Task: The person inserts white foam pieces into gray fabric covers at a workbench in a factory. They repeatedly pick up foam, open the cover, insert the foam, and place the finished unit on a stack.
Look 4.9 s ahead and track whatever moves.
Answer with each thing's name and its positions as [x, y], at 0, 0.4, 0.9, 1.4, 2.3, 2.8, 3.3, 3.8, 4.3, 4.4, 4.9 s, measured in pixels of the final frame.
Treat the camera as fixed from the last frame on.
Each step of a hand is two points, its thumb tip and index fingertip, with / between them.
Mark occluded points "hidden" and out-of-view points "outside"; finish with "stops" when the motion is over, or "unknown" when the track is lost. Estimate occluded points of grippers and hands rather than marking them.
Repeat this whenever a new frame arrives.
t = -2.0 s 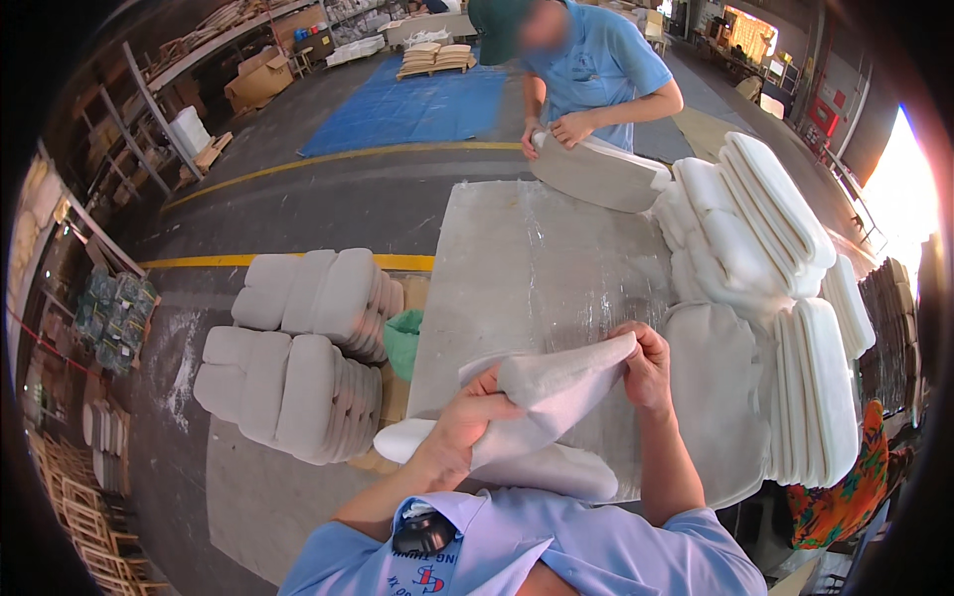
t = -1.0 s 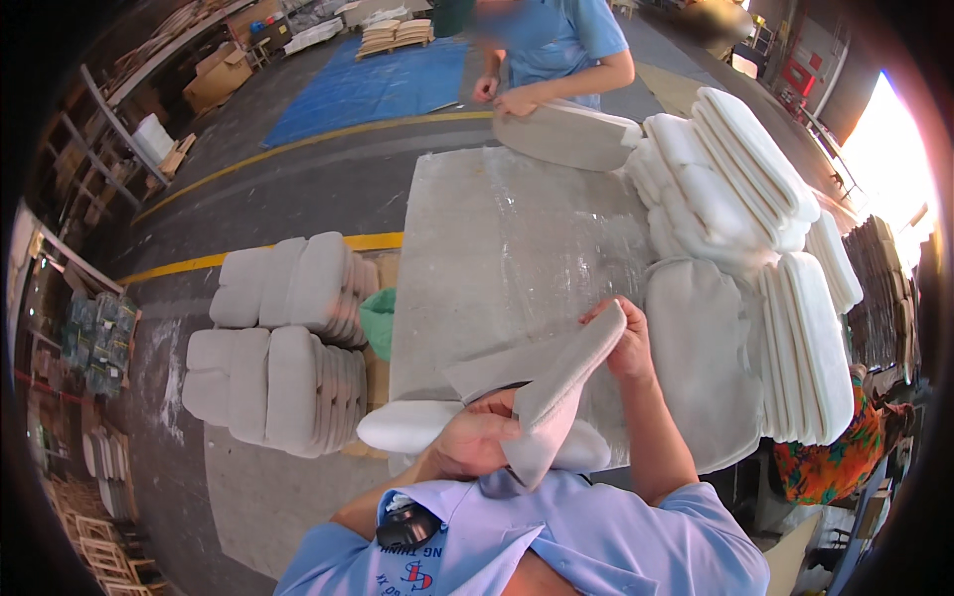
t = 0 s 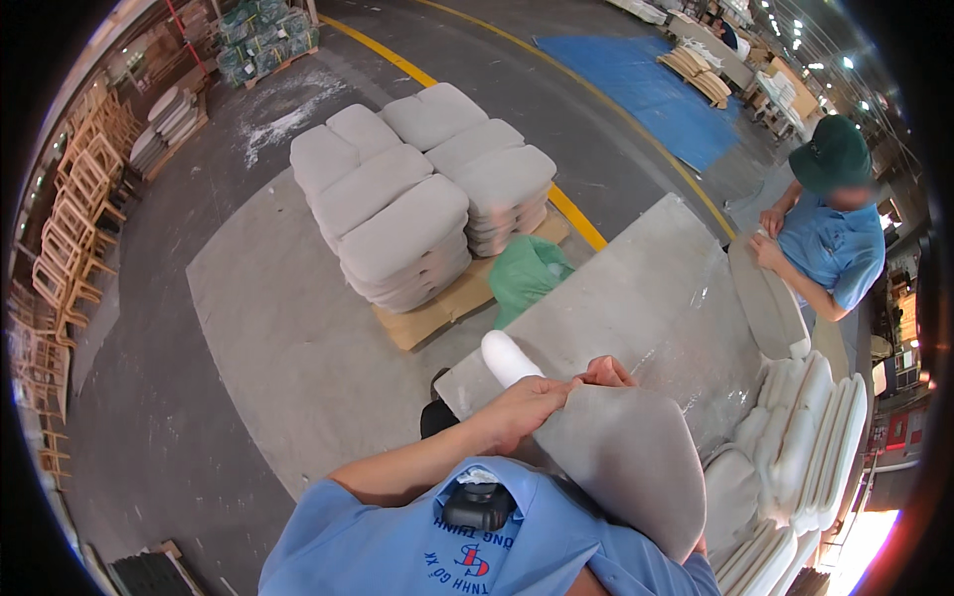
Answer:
gray fabric cover: [626, 454] [625, 458] [633, 455] [618, 441] [538, 396] [531, 419] [541, 423] [562, 399] [510, 388] [511, 390] [551, 474]
left hand: [580, 385]/[590, 399] [554, 362]/[553, 389] [549, 396]/[560, 405] [535, 382]/[538, 377] [484, 342]/[483, 328] [485, 372]/[505, 352] [480, 358]/[501, 347] [500, 357]/[505, 357] [455, 301]/[458, 299] [484, 279]/[489, 275] [532, 470]/[552, 465]
right hand: [608, 358]/[588, 370] [574, 401]/[564, 405] [582, 393]/[577, 378] [564, 381]/[559, 393] [513, 327]/[508, 329] [646, 465]/[644, 448] [606, 536]/[616, 512] [619, 521]/[633, 508] [550, 508]/[569, 496] [549, 510]/[568, 498] [541, 522]/[554, 511]

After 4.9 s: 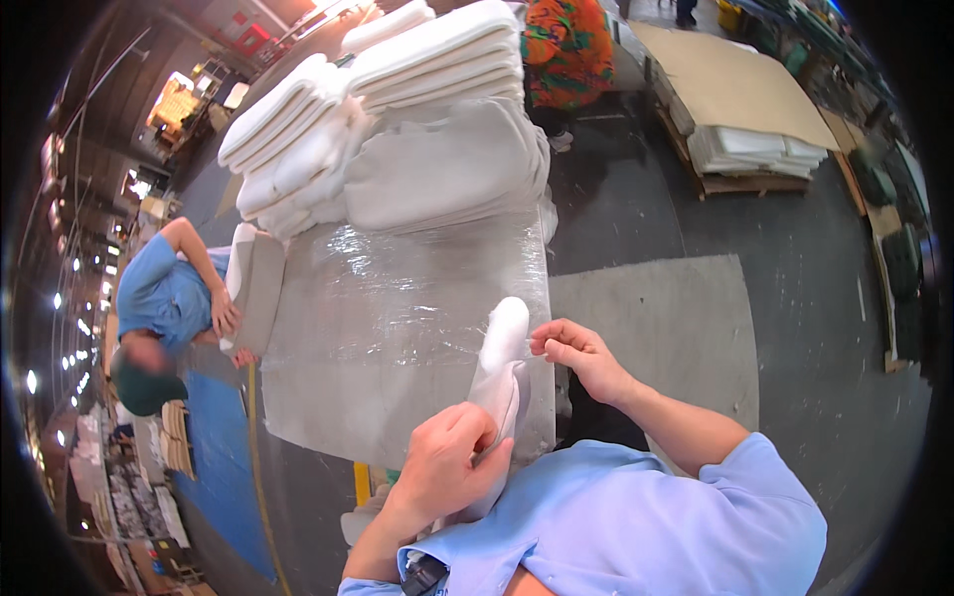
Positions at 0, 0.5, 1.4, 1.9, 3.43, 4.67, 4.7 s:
gray fabric cover: [492, 432] [496, 427] [484, 451] [483, 458] [459, 428] [474, 378] [480, 380]
white foam piece: [504, 340] [504, 340] [504, 340] [504, 340] [504, 340] [483, 364] [487, 369]
left hand: [505, 445]/[483, 446] [507, 471]/[493, 467] [480, 391]/[472, 389] [504, 405]/[501, 414] [504, 374]/[494, 364] [517, 314]/[512, 326] [517, 312]/[514, 325]
right hand: [547, 341]/[531, 338] [517, 373]/[488, 399] [509, 398]/[513, 386] [523, 419]/[515, 406] [520, 362]/[518, 359] [522, 308]/[515, 316] [521, 312]/[514, 320]

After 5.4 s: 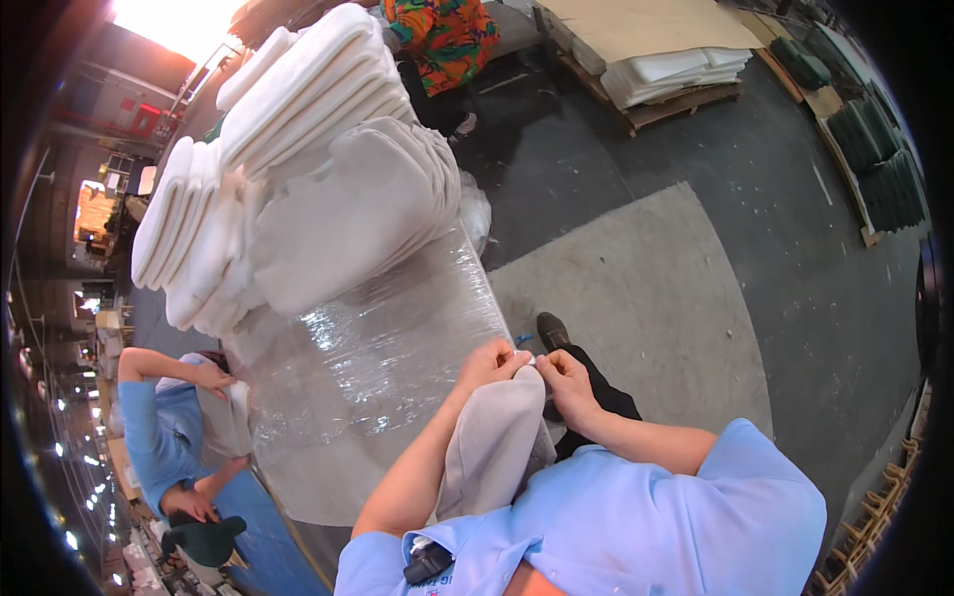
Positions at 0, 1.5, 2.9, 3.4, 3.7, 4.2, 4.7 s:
gray fabric cover: [492, 444] [524, 408] [506, 428] [510, 428] [523, 438] [524, 437] [521, 451]
white foam piece: [499, 432] [520, 393] [504, 414] [505, 416] [518, 427] [523, 430] [521, 445]
left hand: [525, 353]/[512, 365] [493, 391]/[497, 400] [466, 448]/[478, 455] [459, 433]/[473, 436] [482, 430]/[490, 432] [476, 420]/[478, 417] [486, 479]/[482, 492]
right hand: [538, 356]/[538, 372] [531, 317]/[515, 335] [516, 314]/[504, 331] [518, 320]/[492, 343] [522, 324]/[503, 351] [517, 323]/[505, 343] [514, 332]/[506, 360]

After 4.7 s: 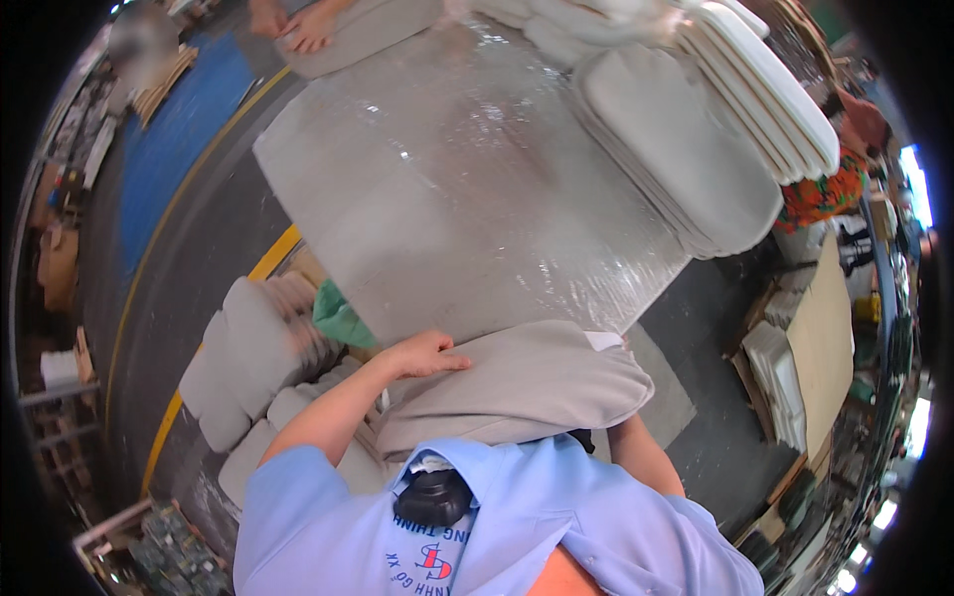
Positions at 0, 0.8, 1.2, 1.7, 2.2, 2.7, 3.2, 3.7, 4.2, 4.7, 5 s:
gray fabric cover: [514, 387] [495, 357] [558, 252] [503, 382] [513, 387] [514, 405] [515, 404] [510, 399] stops
white foam piece: [517, 383] [495, 357] [543, 241] [508, 374] [516, 378] [519, 385] [518, 370] [518, 361] [521, 353] [511, 356] [509, 356]
left hand: [471, 366]/[443, 365] [427, 391]/[429, 387] [498, 226]/[501, 217] [514, 332]/[509, 343] [560, 341]/[546, 347] [566, 374]/[559, 363] [573, 371]/[562, 365] [577, 380]/[579, 369] [574, 364]/[579, 351] [576, 360]/[572, 342] [579, 361]/[570, 352]
right hand: [626, 337]/[588, 333] [568, 373]/[561, 330] [575, 337]/[596, 292] [490, 456]/[486, 424] [622, 348]/[615, 342] [602, 389]/[597, 383] [604, 398]/[597, 388] [605, 379]/[601, 369] [601, 364]/[590, 355] [594, 359]/[587, 349] [598, 351]/[592, 339]

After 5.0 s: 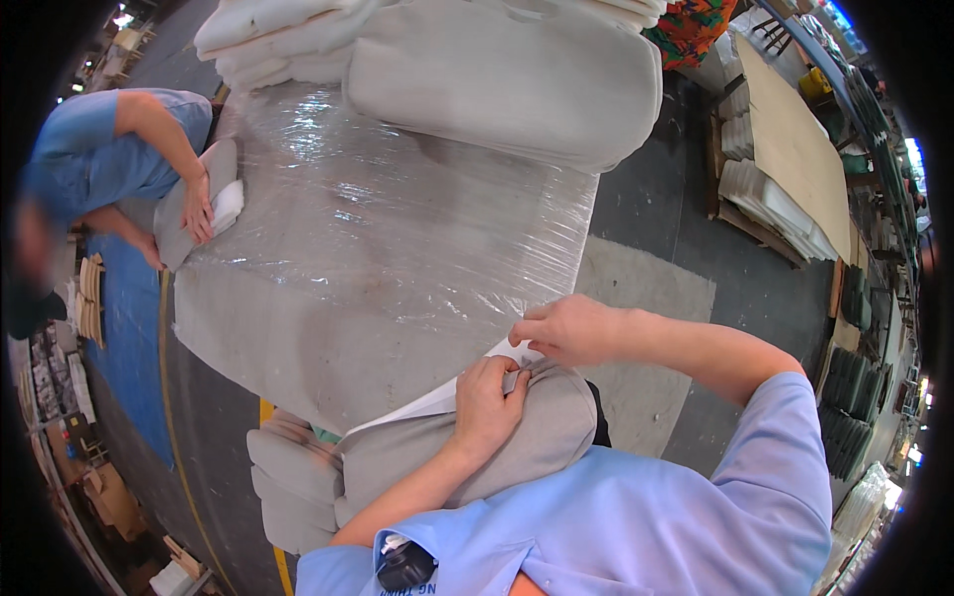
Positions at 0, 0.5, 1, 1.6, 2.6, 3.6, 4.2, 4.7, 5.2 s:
gray fabric cover: [477, 447] [479, 450] [478, 447] [481, 443] [481, 443] [451, 399] [495, 401] [529, 431] [533, 437]
white foam piece: [455, 414] [459, 419] [461, 418] [468, 419] [469, 422] [460, 385] [498, 393] [529, 407] [530, 412]
left hand: [526, 374]/[513, 372] [517, 372]/[509, 362] [518, 374]/[515, 365] [521, 366]/[522, 366] [509, 354]/[504, 350] [468, 336]/[474, 350] [513, 343]/[507, 348] [546, 370]/[535, 374] [553, 358]/[540, 362]
right hand: [539, 354]/[526, 346] [522, 364]/[515, 358] [525, 363]/[522, 361] [536, 348]/[531, 348] [520, 360]/[519, 357] [513, 369]/[524, 335] [563, 362]/[562, 347] [603, 364]/[568, 365] [583, 379]/[550, 382]

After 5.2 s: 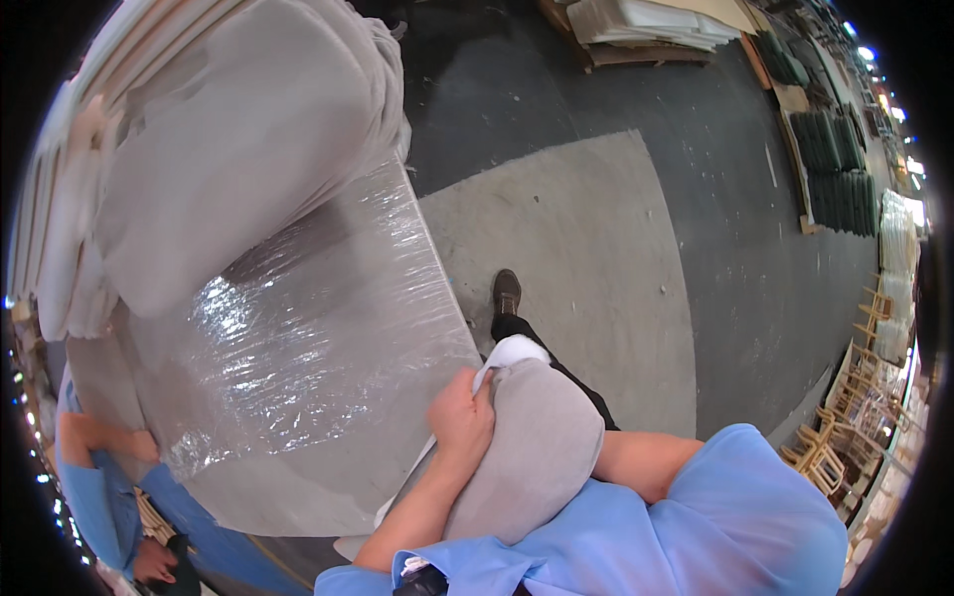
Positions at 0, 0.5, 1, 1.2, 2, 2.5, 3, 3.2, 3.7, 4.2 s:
gray fabric cover: [522, 454] [515, 456] [501, 453] [501, 455] [519, 461] [519, 462] [520, 462] [520, 466] [505, 469] [514, 471]
white foam piece: [504, 432] [500, 432] [493, 431] [490, 431] [494, 441] [495, 442] [496, 441] [499, 445] [505, 450] [511, 455]
left hand: [487, 375]/[479, 385] [488, 390]/[486, 388] [485, 365]/[483, 371] [484, 378]/[481, 379] [499, 404]/[504, 396] [501, 402]/[504, 396] [510, 391]/[503, 392] [513, 391]/[504, 396] [501, 375]/[497, 384] [521, 381]/[512, 390]
right hand: [543, 357]/[512, 379] [534, 344]/[505, 365] [510, 354]/[484, 376] [514, 354]/[495, 365] [526, 373]/[510, 382] [531, 373]/[523, 377] [534, 376]/[530, 371] [533, 377]/[535, 375] [516, 382]/[519, 367] [545, 395]/[551, 388]

